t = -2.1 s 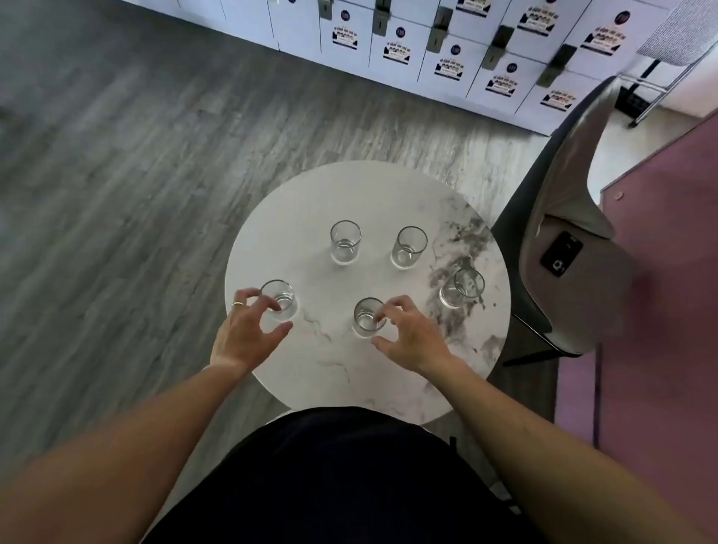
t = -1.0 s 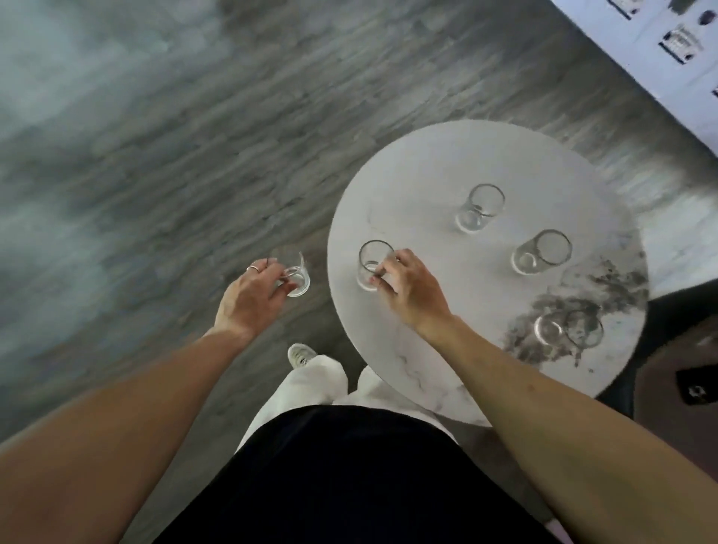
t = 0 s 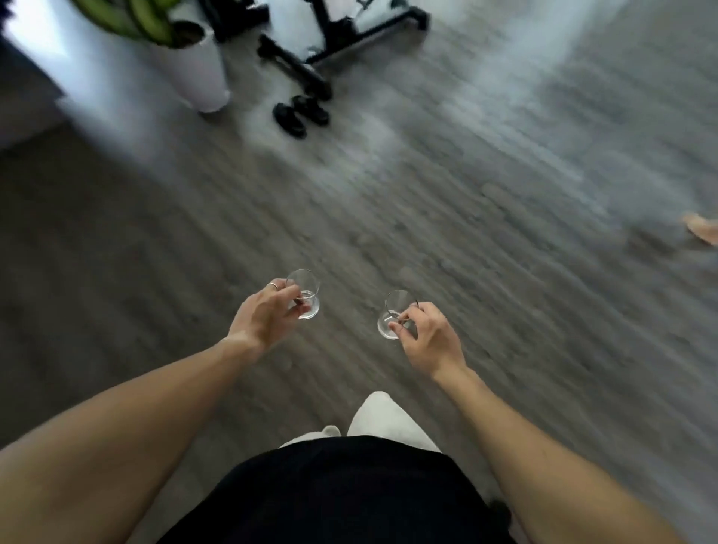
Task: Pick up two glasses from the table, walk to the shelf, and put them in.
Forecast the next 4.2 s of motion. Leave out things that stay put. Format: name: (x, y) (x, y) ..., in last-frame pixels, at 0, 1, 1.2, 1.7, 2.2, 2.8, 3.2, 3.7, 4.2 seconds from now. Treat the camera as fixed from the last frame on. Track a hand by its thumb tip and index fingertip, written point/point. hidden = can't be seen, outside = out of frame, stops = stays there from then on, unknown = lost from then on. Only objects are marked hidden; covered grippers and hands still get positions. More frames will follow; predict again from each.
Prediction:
clear drinking glass: (303, 295) outside outside outside outside outside outside outside hidden
clear drinking glass: (396, 315) outside outside outside outside outside outside outside outside
left hand: (306, 304)/(297, 308) outside outside outside outside outside outside outside outside
right hand: (394, 326)/(403, 325) outside outside outside outside outside outside outside outside

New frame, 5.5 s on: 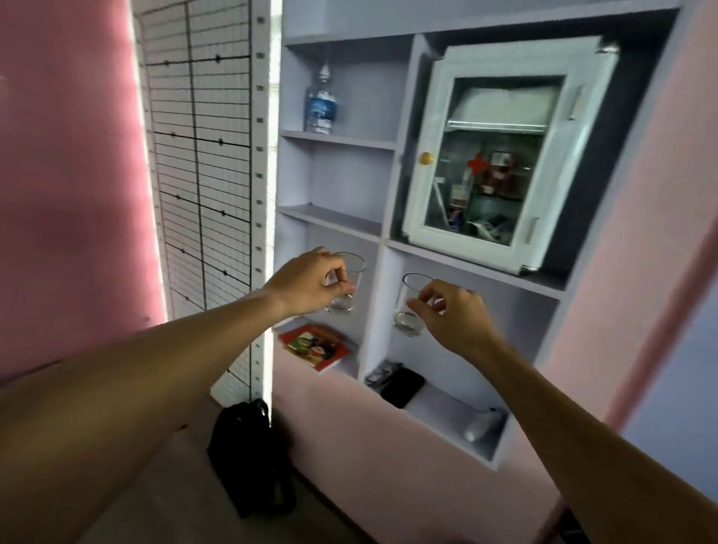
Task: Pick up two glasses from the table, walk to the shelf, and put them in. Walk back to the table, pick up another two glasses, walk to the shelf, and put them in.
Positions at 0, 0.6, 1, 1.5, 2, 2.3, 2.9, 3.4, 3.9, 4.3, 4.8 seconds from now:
clear drinking glass: (344, 283) (285, 207) (289, 198) (301, 198) (301, 194) (302, 195) (300, 194) (296, 195) (296, 195) hidden hidden
clear drinking glass: (414, 304) (322, 205) (322, 195) (323, 192) (323, 190) (321, 189) (314, 186) (304, 187) (292, 188) hidden hidden
left hand: (354, 290)/(341, 286) (287, 207)/(279, 206) (293, 195)/(286, 195) (307, 191)/(300, 189) (306, 189)/(296, 176) (304, 190)/(298, 176) (302, 192)/(294, 185) (275, 199)/(270, 198) (118, 241)/(110, 239) outside outside
right hand: (408, 302)/(419, 308) (326, 207)/(334, 209) (326, 197)/(331, 200) (323, 192)/(329, 190) (327, 196)/(334, 187) (327, 196)/(325, 191) (319, 199)/(314, 193) (306, 187)/(299, 182) (169, 224)/(162, 222) outside outside

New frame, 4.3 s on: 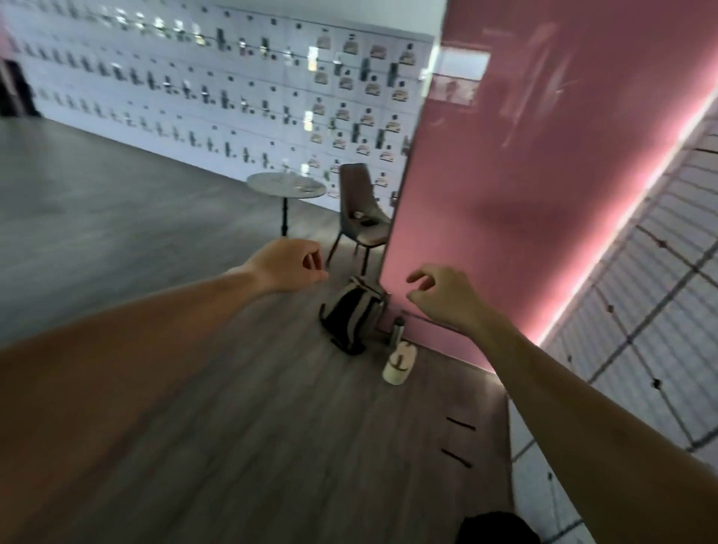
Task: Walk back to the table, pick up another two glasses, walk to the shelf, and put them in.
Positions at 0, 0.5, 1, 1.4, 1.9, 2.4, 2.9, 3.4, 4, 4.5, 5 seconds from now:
left hand: (327, 277)/(317, 274) (219, 297)/(213, 296) (174, 486)/(175, 493) (167, 402)/(169, 403) (161, 337)/(161, 340) (169, 277)/(168, 276) (195, 235)/(195, 235) (190, 227)/(190, 226) (252, 202)/(251, 200) (274, 195)/(274, 193) (288, 176)/(289, 176)
right hand: (409, 294)/(405, 286) (303, 300)/(302, 297) (328, 450)/(329, 458) (284, 391)/(287, 396) (240, 325)/(236, 327) (259, 280)/(258, 283) (250, 254)/(249, 256) (256, 234)/(253, 235) (300, 215)/(298, 216) (302, 194)/(301, 196) (309, 179)/(311, 177)

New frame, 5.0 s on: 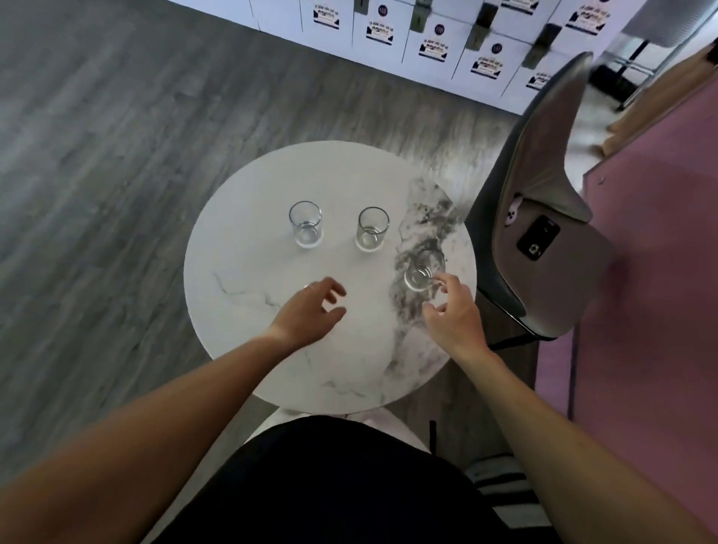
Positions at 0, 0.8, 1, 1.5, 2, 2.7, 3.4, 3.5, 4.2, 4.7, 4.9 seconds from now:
clear drinking glass: (371, 229) (370, 230) (365, 244) (331, 302) (228, 439) hidden hidden hidden hidden hidden hidden
clear drinking glass: (424, 269) (425, 266) (421, 260) (375, 279) (270, 382) hidden hidden hidden hidden hidden hidden
left hand: (342, 309)/(342, 297) (378, 245)/(370, 240) (374, 259)/(367, 255) (343, 317)/(333, 315) (239, 456)/(226, 464) unknown
right hand: (428, 303)/(431, 278) (418, 279)/(425, 276) (417, 272)/(421, 267) (382, 293)/(385, 282) (284, 410)/(289, 394) unknown

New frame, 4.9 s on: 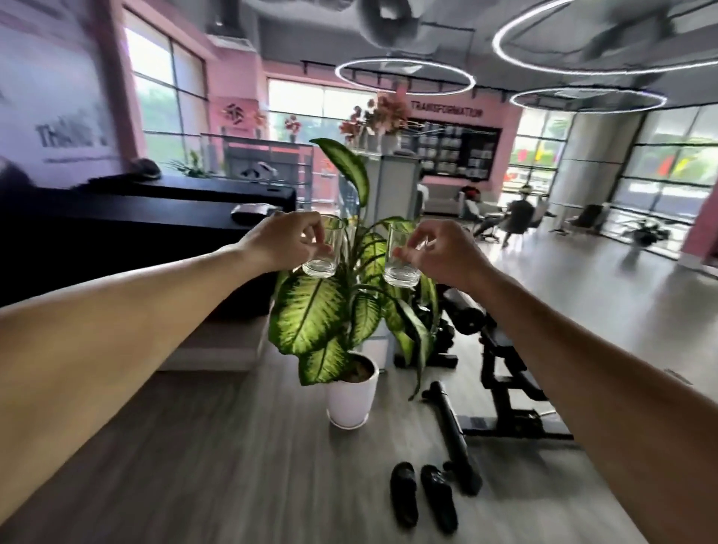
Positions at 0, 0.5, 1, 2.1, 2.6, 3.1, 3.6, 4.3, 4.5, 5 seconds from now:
clear drinking glass: (323, 247) (258, 213) (226, 198) (114, 174) (40, 173) outside outside outside outside outside
clear drinking glass: (404, 255) (308, 209) (268, 196) (151, 172) (76, 169) outside outside outside outside outside
left hand: (337, 256)/(323, 247) (263, 214)/(255, 208) (233, 197)/(226, 195) (119, 176)/(113, 174) (44, 178)/(37, 176) outside outside outside outside outside
right hand: (392, 253)/(409, 254) (299, 210)/(310, 208) (262, 195)/(270, 194) (145, 170)/(152, 170) (72, 172)/(78, 169) outside outside outside outside outside

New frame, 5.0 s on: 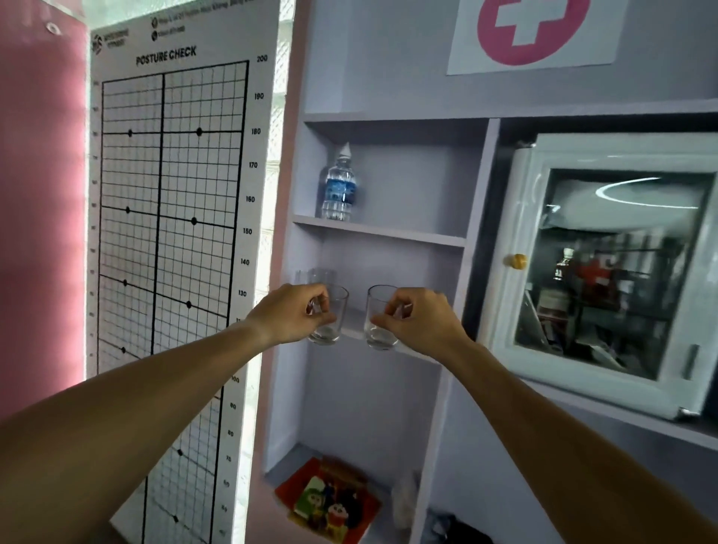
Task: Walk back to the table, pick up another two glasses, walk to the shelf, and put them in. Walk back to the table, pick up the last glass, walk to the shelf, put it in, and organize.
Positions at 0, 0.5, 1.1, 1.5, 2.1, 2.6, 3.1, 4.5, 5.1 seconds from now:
clear drinking glass: (328, 315) (319, 293) (328, 292) (328, 289) (336, 288) (343, 289) (343, 289) hidden hidden
clear drinking glass: (383, 317) (365, 300) (356, 300) (352, 294) (345, 288) (349, 289) (357, 287) hidden hidden
left hand: (336, 320)/(324, 314) (326, 301)/(317, 298) (332, 298)/(323, 283) (328, 295)/(315, 278) (323, 305)/(319, 296) (319, 311)/(314, 301) (248, 340)/(240, 337) unknown
right hand: (372, 318)/(388, 319) (361, 297)/(370, 300) (348, 297)/(362, 287) (354, 302)/(357, 300) (348, 308)/(340, 296) (349, 309)/(349, 305) (301, 326)/(312, 330) outside outside

